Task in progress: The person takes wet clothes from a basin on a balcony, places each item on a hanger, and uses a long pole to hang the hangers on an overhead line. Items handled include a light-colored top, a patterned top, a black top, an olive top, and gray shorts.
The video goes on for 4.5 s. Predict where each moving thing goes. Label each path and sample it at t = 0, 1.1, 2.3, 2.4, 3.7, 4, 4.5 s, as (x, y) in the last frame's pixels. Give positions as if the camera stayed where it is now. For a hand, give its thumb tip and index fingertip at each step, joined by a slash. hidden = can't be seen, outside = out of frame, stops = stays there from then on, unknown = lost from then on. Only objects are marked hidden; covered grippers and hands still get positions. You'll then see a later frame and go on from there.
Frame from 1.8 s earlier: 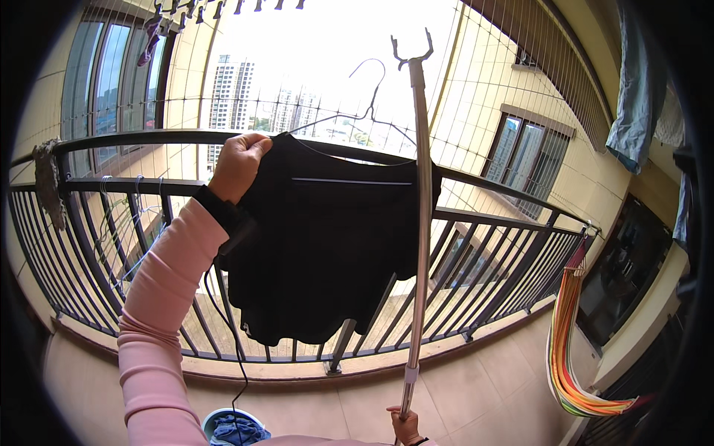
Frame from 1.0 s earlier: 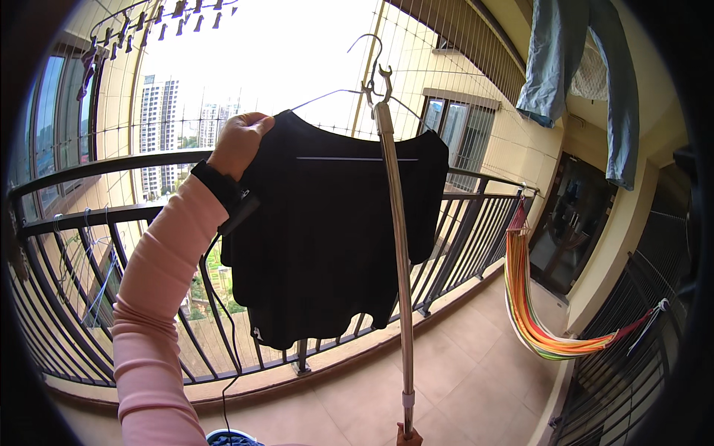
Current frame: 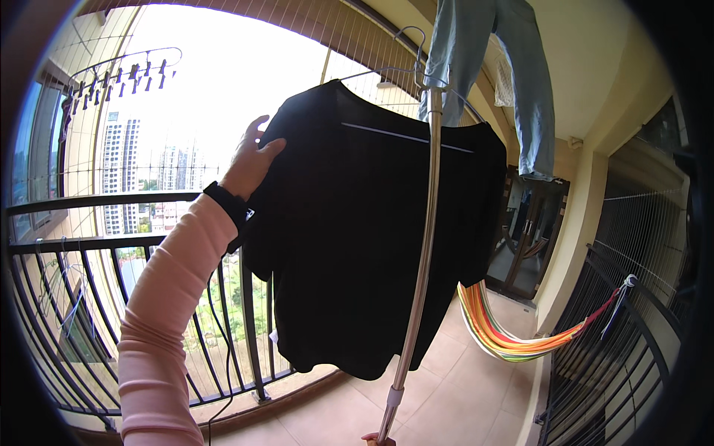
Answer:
black top: (370, 229) (518, 100) (615, 213) (613, 216) (548, 158) (542, 143) (534, 138)
long metal clothes pole: (425, 262) (509, 145) (593, 241) (592, 240) (547, 186) (541, 167) (532, 159)
pale wire hanger: (417, 74) outside (611, 112) (612, 119) (558, 138) (556, 130) hidden
left hand: (284, 142)/(271, 123) (395, 410)/(392, 377) (510, 383)/(510, 378) (512, 378)/(511, 372) (521, 271)/(522, 263) (506, 266)/(506, 263) (494, 265)/(495, 263)
right hand: (368, 437)/(364, 437) (436, 326)/(414, 326) (562, 306)/(552, 309) (563, 299)/(553, 302) (536, 238)/(535, 230) (534, 212)/(533, 207) (528, 202)/(527, 198)

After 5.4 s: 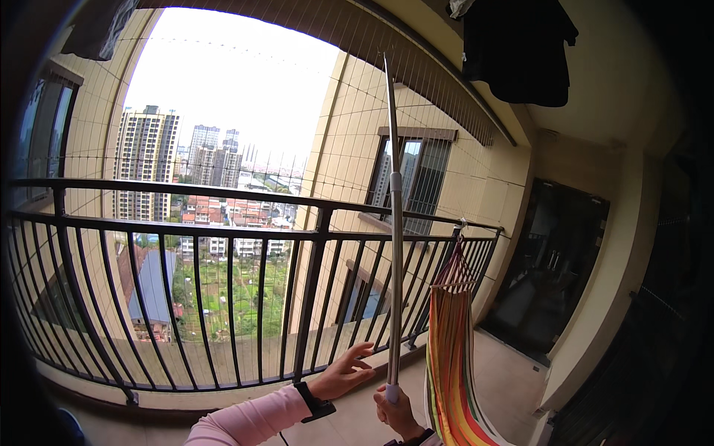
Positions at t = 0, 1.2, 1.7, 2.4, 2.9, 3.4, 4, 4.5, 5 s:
long metal clothes pole: (396, 223) (269, 237) (273, 234) hidden hidden hidden hidden hidden hidden
left hand: (372, 372)/(373, 346) (215, 386)/(214, 377) (256, 334)/(249, 327) (180, 348)/(180, 349) unknown
right hand: (376, 395)/(379, 391) (244, 350)/(249, 350) (249, 333)/(250, 333) (186, 361)/(184, 365) unknown

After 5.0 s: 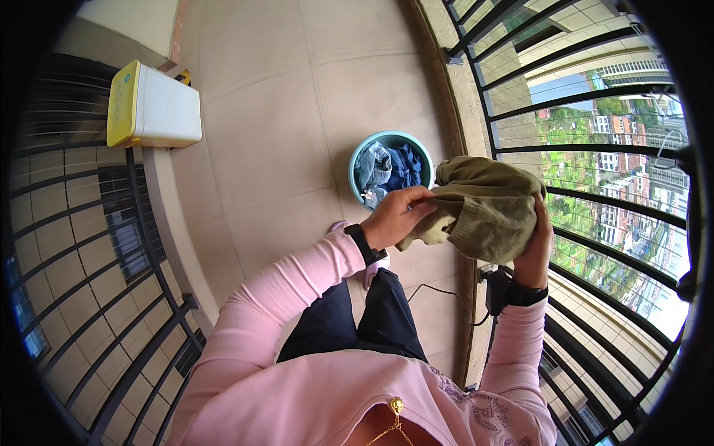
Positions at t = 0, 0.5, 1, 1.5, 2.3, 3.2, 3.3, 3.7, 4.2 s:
olive green top: (482, 207) (480, 382) (501, 431) (480, 391) (526, 360) (574, 212) (582, 184) (603, 252) (590, 420)
blue wire hanger: hidden hidden hidden hidden hidden (651, 340) (629, 357) (642, 330) hidden
left hand: (434, 205)/(437, 204) (498, 359)/(497, 323) outside/(619, 400) (528, 334)/(566, 252) (605, 288)/(601, 277) unknown
right hand: (541, 202)/(525, 188) (619, 299)/(596, 284) (478, 384)/(553, 312) (615, 358)/(603, 328) (662, 242)/(661, 207) (574, 376)/(591, 356) (551, 398)/(565, 381) (546, 394)/(568, 353) (564, 340)/(560, 323)

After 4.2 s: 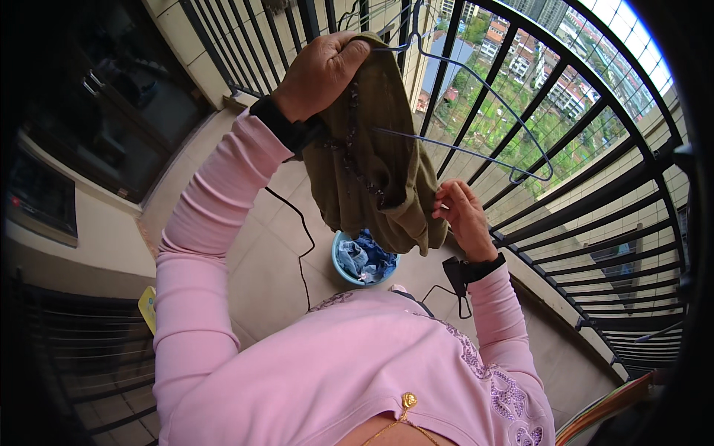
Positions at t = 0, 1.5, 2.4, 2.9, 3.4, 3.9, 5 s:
olive green top: (374, 151) (416, 178) (512, 249) (599, 363) (626, 375) (658, 334) hidden
blue wire hanger: (430, 61) (412, 107) (582, 211) (642, 335) (662, 353) hidden hidden
left hand: (369, 45)/(371, 53) (357, 111)/(363, 101) (485, 177)/(477, 163) (626, 308)/(624, 308) (655, 324)/(653, 320) (677, 292)/(678, 288) unknown
right hand: (456, 178)/(446, 178) (542, 163)/(533, 153) (596, 260)/(600, 248) (621, 383)/(627, 371) (639, 396)/(640, 394) unknown

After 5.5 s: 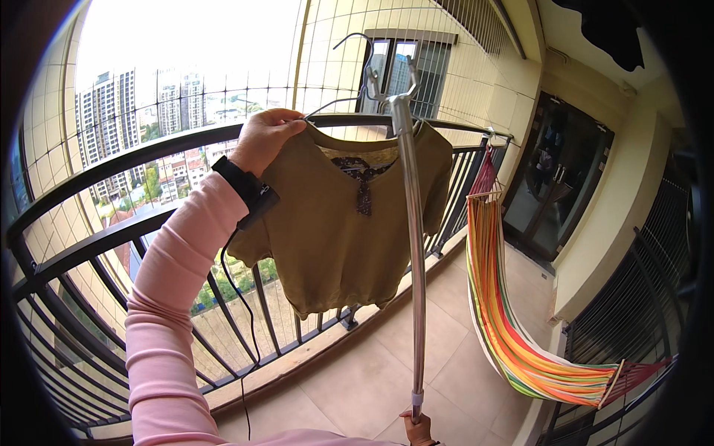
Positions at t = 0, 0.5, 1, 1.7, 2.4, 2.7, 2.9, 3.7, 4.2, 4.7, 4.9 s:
long metal clothes pole: (416, 245) (500, 266) (600, 270) (641, 233) (625, 165) (631, 155) (631, 149) (620, 120) (605, 139) (614, 131) (619, 126)
olive green top: (346, 217) (590, 285) (591, 251) (660, 221) (661, 192) (667, 188) (662, 170) (646, 130) (654, 115) stops
blue wire hanger: (363, 96) (522, 123) (622, 121) (675, 131) (655, 103) (660, 104) (654, 98) hidden hidden hidden hidden
left hand: (302, 125)/(303, 119) (490, 141)/(481, 133) (597, 303)/(607, 290) (555, 349)/(553, 350) (570, 262)/(566, 261) (591, 232)/(590, 220) (584, 221)/(582, 214) (562, 207)/(560, 207) (557, 228)/(555, 229) (540, 235)/(538, 234) (538, 235)/(534, 232)
right hand: (407, 415)/(402, 415) (468, 418)/(466, 416) (513, 403)/(511, 401) (597, 289)/(595, 288) (594, 221)/(592, 208) (598, 205)/(600, 193) (605, 188)/(609, 177) (604, 149)/(606, 137) (581, 191)/(579, 182) (581, 192)/(576, 198) (578, 196)/(572, 202)

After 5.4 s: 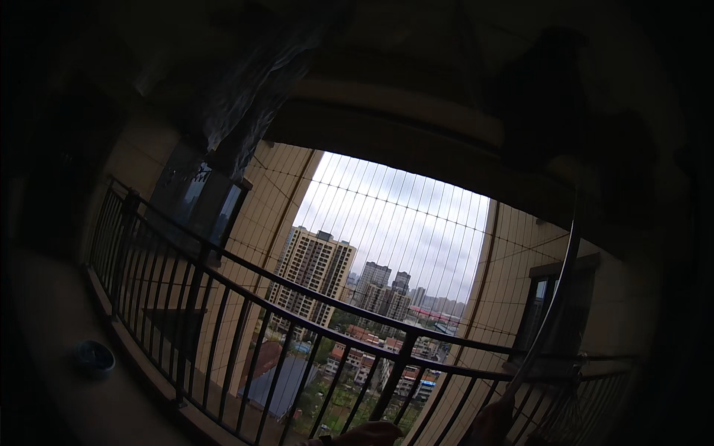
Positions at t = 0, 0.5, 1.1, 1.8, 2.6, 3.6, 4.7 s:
black top: (541, 98) (541, 98) (541, 98) (539, 81) (610, 129) (542, 154) hidden
long metal clothes pole: (570, 256) (524, 244) (496, 200) (540, 169) (582, 197) (407, 328) (387, 356)
left hand: (395, 434)/(400, 436) (369, 445)/(374, 445) (313, 426)/(323, 427) (315, 427)/(328, 431) (363, 428)/(372, 430) (376, 399)/(382, 386) (263, 400)/(265, 401)
right hand: (494, 402)/(496, 397) (471, 404)/(462, 408) (465, 342)/(457, 325) (530, 274)/(523, 298) (575, 264)/(570, 285) (337, 440)/(343, 436) (341, 419)/(347, 417)

